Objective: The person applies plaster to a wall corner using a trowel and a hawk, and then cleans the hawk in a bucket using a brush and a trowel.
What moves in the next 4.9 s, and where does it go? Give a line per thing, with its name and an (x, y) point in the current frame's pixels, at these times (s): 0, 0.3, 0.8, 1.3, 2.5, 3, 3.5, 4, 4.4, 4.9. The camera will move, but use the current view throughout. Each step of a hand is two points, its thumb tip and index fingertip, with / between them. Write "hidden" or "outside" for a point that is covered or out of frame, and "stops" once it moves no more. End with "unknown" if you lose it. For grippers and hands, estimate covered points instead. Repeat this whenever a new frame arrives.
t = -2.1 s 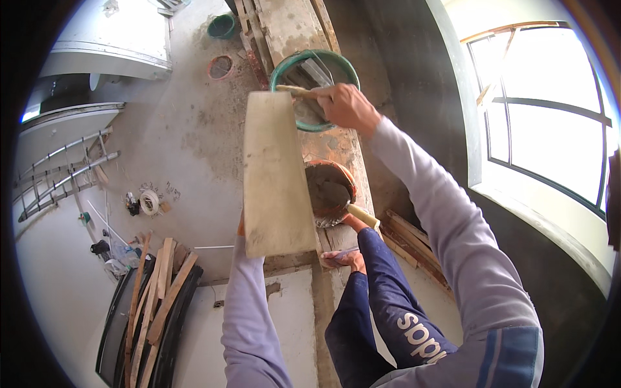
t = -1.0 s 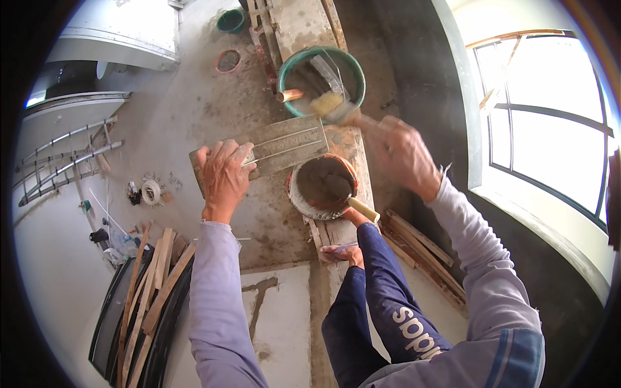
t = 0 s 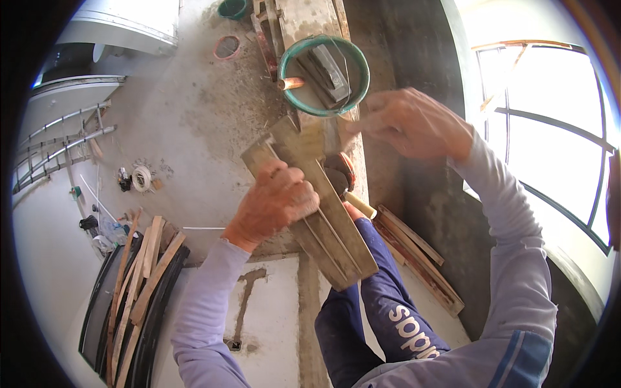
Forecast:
rectangular plastering hawk: (312, 206) (278, 185) (214, 181) (219, 236) (264, 297) (269, 315) (272, 310) (266, 317) (252, 381) hidden
wooden-handled brush: (335, 131) (338, 75) (323, 114) (319, 102) (326, 134) (326, 134) (326, 134) (326, 134) hidden hidden
pointed trowel with wooden handle: (350, 198) (350, 198) (350, 198) (350, 198) (342, 179) (344, 184) (342, 167) (344, 171) (313, 236) (139, 371)
left hand: (305, 205)/(311, 200) (277, 175)/(275, 163) (228, 173)/(225, 159) (212, 245)/(214, 237) (257, 311)/(264, 299) (260, 318)/(267, 307) (262, 321)/(269, 310) (262, 321)/(268, 310) (275, 380)/(266, 373) unknown
right hand: (380, 128)/(353, 130) (364, 84)/(348, 76) (340, 131)/(328, 115) (344, 120)/(335, 109) (375, 196)/(375, 185) (361, 201)/(367, 193) (352, 187)/(358, 180) (360, 194)/(361, 185) (353, 242)/(347, 230) (148, 377)/(131, 370)

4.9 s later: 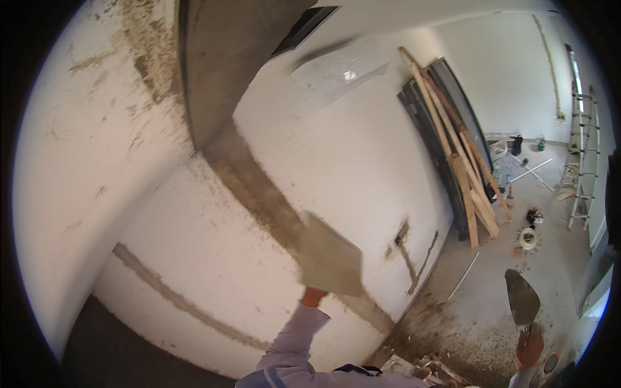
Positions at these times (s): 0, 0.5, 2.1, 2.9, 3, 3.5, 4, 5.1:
rectangular plastering hawk: (330, 258) (151, 198) (150, 146) (144, 177) (147, 175) (156, 174) (170, 162) (146, 164)
pointed trowel with wooden handle: (524, 305) (455, 309) (399, 256) (239, 135) (227, 125) (237, 99) (244, 114) (311, 133)
left hand: (334, 264)/(329, 247) (176, 199)/(159, 183) (171, 158)/(159, 151) (160, 178)/(153, 166) (169, 179)/(155, 163) (168, 175)/(155, 163) (183, 165)/(170, 151) (174, 172)/(160, 159)
right hand: (524, 334)/(533, 326) (475, 327)/(481, 319) (428, 272)/(430, 260) (274, 151)/(278, 157) (264, 145)/(267, 151) (284, 111)/(290, 111) (284, 129)/(290, 128) (346, 145)/(358, 157)

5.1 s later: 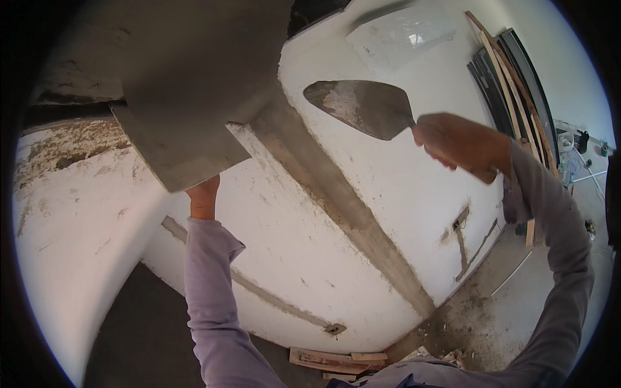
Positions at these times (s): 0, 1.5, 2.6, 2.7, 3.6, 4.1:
rectangular plastering hawk: (180, 148) (174, 142) (163, 143) (159, 145) (190, 147) (211, 137)
pointed trowel with wooden handle: (374, 112) (305, 183) (315, 174) (308, 174) (334, 126) (264, 17)
left hand: (212, 154)/(194, 141) (202, 146)/(196, 141) (190, 147)/(190, 141) (188, 147)/(188, 143) (207, 146)/(194, 141) (221, 141)/(205, 124)
right hand: (418, 134)/(432, 150) (301, 222)/(298, 238) (343, 219)/(354, 211) (336, 220)/(344, 212) (402, 182)/(409, 167) (472, 57)/(476, 17)

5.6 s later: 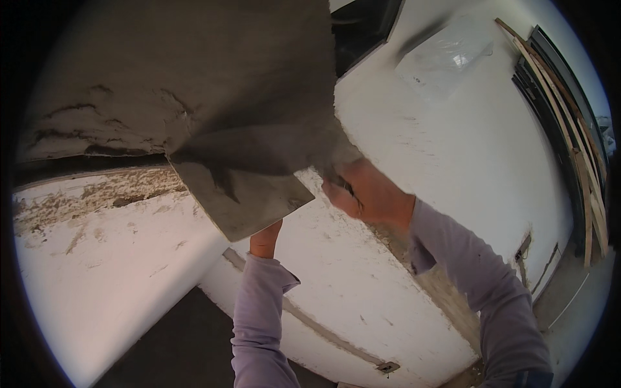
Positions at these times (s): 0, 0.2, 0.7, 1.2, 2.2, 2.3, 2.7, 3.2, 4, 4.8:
rectangular plastering hawk: (243, 197) (237, 202) (237, 204) (235, 205) (209, 225) (206, 229) (187, 240) (183, 236) (249, 197) (251, 206)
pointed trowel with wooden handle: (281, 150) (272, 143) (306, 166) (295, 131) (297, 147) (301, 148) (308, 148) (350, 162) (344, 110) (301, 155)
left hand: (264, 194)/(247, 184) (263, 202)/(247, 190) (265, 199)/(249, 189) (268, 195)/(250, 184) (264, 204)/(247, 192) (263, 205)/(246, 194) (255, 218)/(236, 205) (250, 216)/(232, 203) (278, 195)/(258, 179) (266, 199)/(255, 191)
right hand: (330, 186)/(346, 189) (324, 172)/(343, 173) (363, 203)/(376, 198) (362, 151)/(383, 151) (355, 172)/(370, 175) (352, 170)/(366, 172) (329, 166)/(342, 167) (377, 172)/(390, 170) (389, 130)/(413, 118) (349, 190)/(369, 191)

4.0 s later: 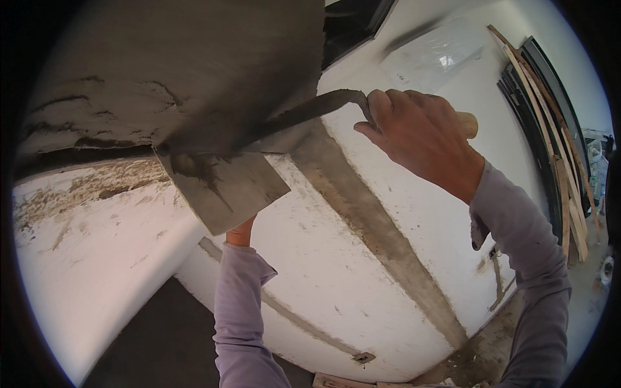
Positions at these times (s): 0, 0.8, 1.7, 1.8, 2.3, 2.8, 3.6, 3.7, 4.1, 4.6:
rectangular plastering hawk: (225, 186) (226, 195) (182, 219) (177, 221) (196, 199) (224, 177) (193, 184) (181, 188) (141, 202) (229, 319)
pointed trowel with wooden handle: (325, 105) (279, 147) (285, 143) (289, 144) (390, 196) (512, 343) (515, 349) (514, 352) (517, 359) (518, 366)
left hand: (253, 185)/(234, 168) (241, 189)/(231, 180) (237, 203)/(225, 195) (238, 203)/(226, 195) (235, 191)/(224, 185) (247, 175)/(240, 172) (217, 183)/(217, 187) (219, 182)/(218, 189) (187, 195)/(172, 198) (260, 320)/(251, 300)
right hand: (368, 127)/(393, 117) (325, 184)/(344, 185) (318, 166)/(331, 171) (321, 166)/(333, 170) (406, 223)/(414, 224) (508, 363)/(511, 365) (509, 366)/(512, 369) (510, 369)/(513, 372) (511, 381)/(514, 383) outside/(513, 385)

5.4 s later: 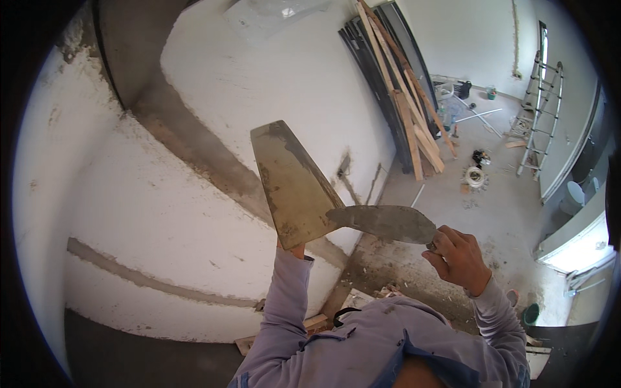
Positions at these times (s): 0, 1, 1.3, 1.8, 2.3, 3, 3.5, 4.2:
rectangular plastering hawk: (293, 186) (336, 188) (335, 190) (304, 267) (303, 285) (314, 297) (318, 268) (325, 259)
pointed trowel with wooden handle: (396, 225) (394, 182) (465, 196) hidden hidden hidden (429, 353) (423, 346)
left hand: (279, 196)/(284, 177) (327, 200)/(340, 194) (316, 196)/(330, 192) (296, 262)/(302, 263) (294, 284)/(302, 284) (309, 275)/(313, 282) (319, 250)/(319, 258) (329, 247)/(327, 253)
right hand: (427, 256)/(434, 238) (422, 212)/(428, 206) (460, 234)/(469, 227) (440, 331)/(445, 334) (443, 321)/(448, 321) (437, 346)/(440, 345) (416, 360)/(419, 363) (406, 341)/(413, 344)

